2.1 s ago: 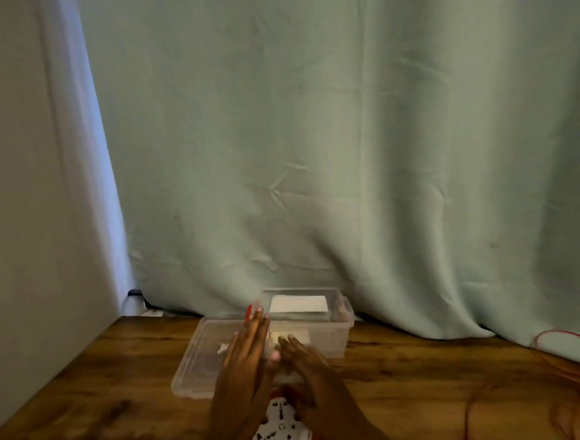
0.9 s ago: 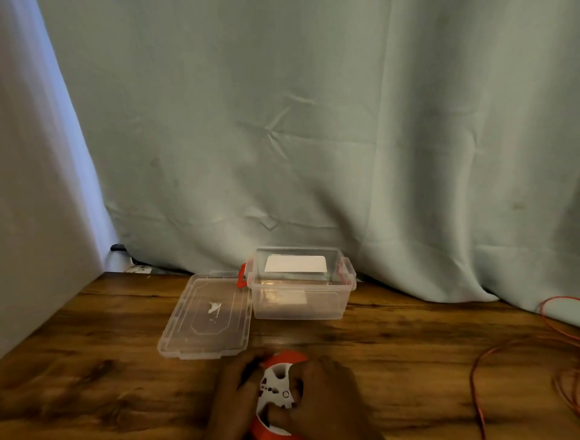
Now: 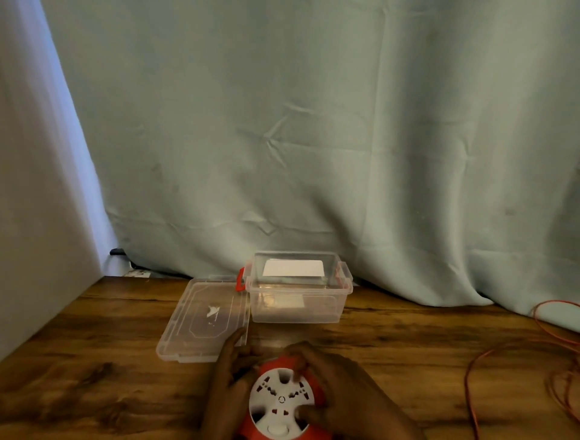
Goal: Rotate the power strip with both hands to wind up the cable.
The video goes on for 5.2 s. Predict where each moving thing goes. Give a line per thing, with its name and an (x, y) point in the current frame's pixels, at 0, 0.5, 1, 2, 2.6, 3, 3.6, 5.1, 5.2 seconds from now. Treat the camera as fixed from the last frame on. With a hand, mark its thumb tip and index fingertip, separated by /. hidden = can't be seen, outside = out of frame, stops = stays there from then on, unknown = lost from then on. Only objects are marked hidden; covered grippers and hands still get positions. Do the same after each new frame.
red and white round extension cord reel: (282, 403) (284, 411) (281, 404) (282, 382) (284, 392) (283, 391) (285, 398) (281, 391) (281, 391)
left hand: (258, 367)/(250, 330) (254, 370)/(246, 331) (256, 364)/(256, 337) (259, 340)/(269, 326) (265, 347)/(276, 330) (265, 347)/(273, 326) (269, 353)/(278, 327) (260, 344)/(274, 330) (258, 343)/(273, 328)
right hand: (288, 408)/(280, 345) (291, 423)/(282, 359) (265, 409)/(303, 401) (294, 382)/(277, 348) (292, 400)/(290, 358) (271, 399)/(300, 388) (302, 395)/(280, 365) (269, 389)/(297, 384) (283, 380)/(287, 374)

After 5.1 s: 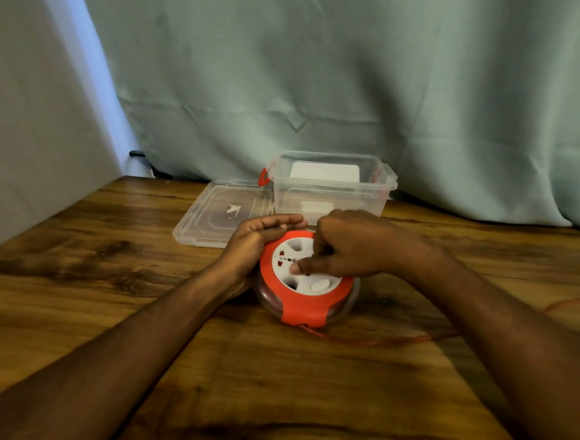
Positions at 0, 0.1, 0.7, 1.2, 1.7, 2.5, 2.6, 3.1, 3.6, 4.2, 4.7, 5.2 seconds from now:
left hand: (284, 231)/(300, 219) (282, 230)/(299, 217) (285, 230)/(302, 216) (285, 230)/(300, 217) (285, 231)/(301, 216) (291, 229)/(303, 222) (293, 229)/(304, 226) (284, 227)/(293, 218) (278, 221)/(293, 214) stops
right hand: (293, 268)/(326, 268) (310, 262)/(314, 256) (319, 283)/(302, 246) (293, 283)/(334, 266) (324, 269)/(288, 241) (318, 284)/(314, 244) (320, 284)/(313, 244) (297, 276)/(334, 258) (331, 259)/(303, 235) (325, 274)/(310, 237) (306, 263)/(331, 258) (326, 273)/(302, 239)

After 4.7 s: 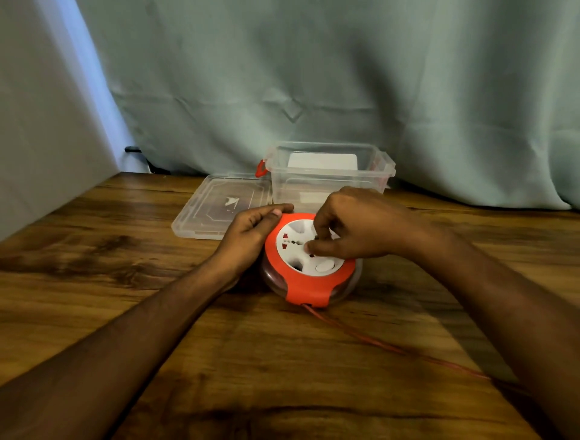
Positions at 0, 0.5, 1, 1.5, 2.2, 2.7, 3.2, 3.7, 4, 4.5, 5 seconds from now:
right hand: (305, 251)/(331, 246) (326, 260)/(301, 227) (300, 263)/(339, 250) (331, 253)/(300, 233) (313, 271)/(322, 239) (299, 261)/(336, 250) (332, 258)/(298, 231) (317, 272)/(317, 237) (302, 271)/(343, 252) (335, 258)/(297, 237) (323, 273)/(320, 237)

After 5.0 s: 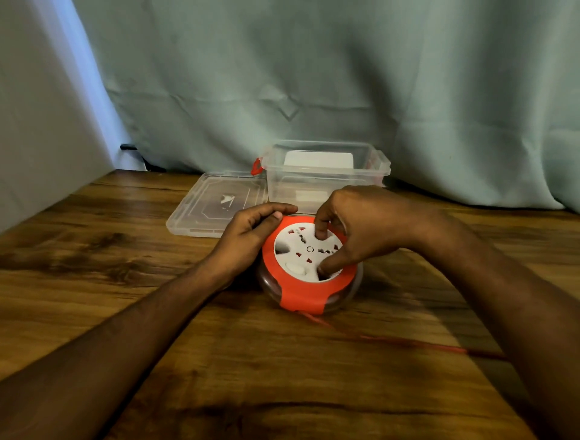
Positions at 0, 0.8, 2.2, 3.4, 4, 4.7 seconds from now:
right hand: (317, 270)/(314, 235) (324, 253)/(296, 233) (295, 266)/(331, 252) (324, 266)/(299, 229) (297, 266)/(336, 248) (326, 253)/(286, 233)

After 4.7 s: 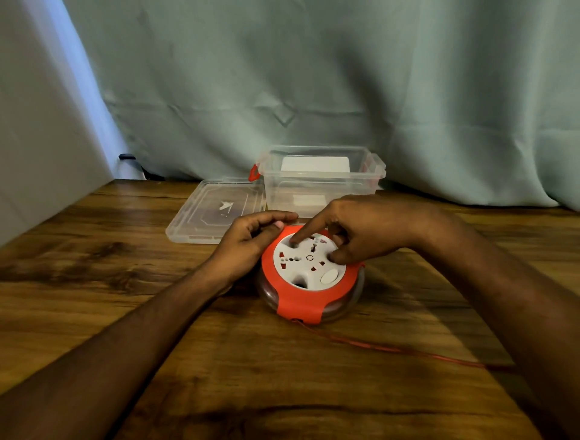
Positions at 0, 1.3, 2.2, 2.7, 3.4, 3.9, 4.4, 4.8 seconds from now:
left hand: (280, 223)/(294, 214) (284, 223)/(273, 182) (282, 224)/(280, 192) stops
right hand: (325, 256)/(284, 238) (307, 277)/(332, 252) (323, 265)/(296, 234) (294, 274)/(329, 257) (319, 269)/(296, 235) (295, 275)/(330, 255) (326, 261)/(293, 242) (322, 276)/(302, 242)

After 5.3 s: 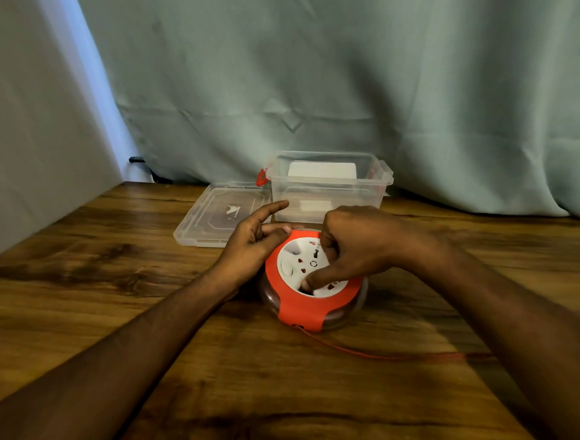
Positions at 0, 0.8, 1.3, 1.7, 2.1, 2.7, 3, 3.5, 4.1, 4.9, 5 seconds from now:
left hand: (286, 228)/(286, 200) (286, 229)/(290, 202) (283, 226)/(286, 202) (282, 224)/(285, 200) (286, 227)/(288, 202) (285, 226)/(288, 201) (283, 228)/(286, 202) (282, 226)/(285, 201) (288, 231)/(292, 203) (281, 226)/(290, 222) (279, 225)/(288, 223)
right hand: (305, 283)/(334, 259) (334, 268)/(298, 244) (319, 284)/(316, 250) (302, 286)/(335, 262) (328, 266)/(287, 243) (316, 288)/(318, 254) (302, 291)/(332, 261) (320, 259)/(299, 244) (329, 280)/(299, 253) (319, 281)/(317, 248) (317, 282)/(330, 257)

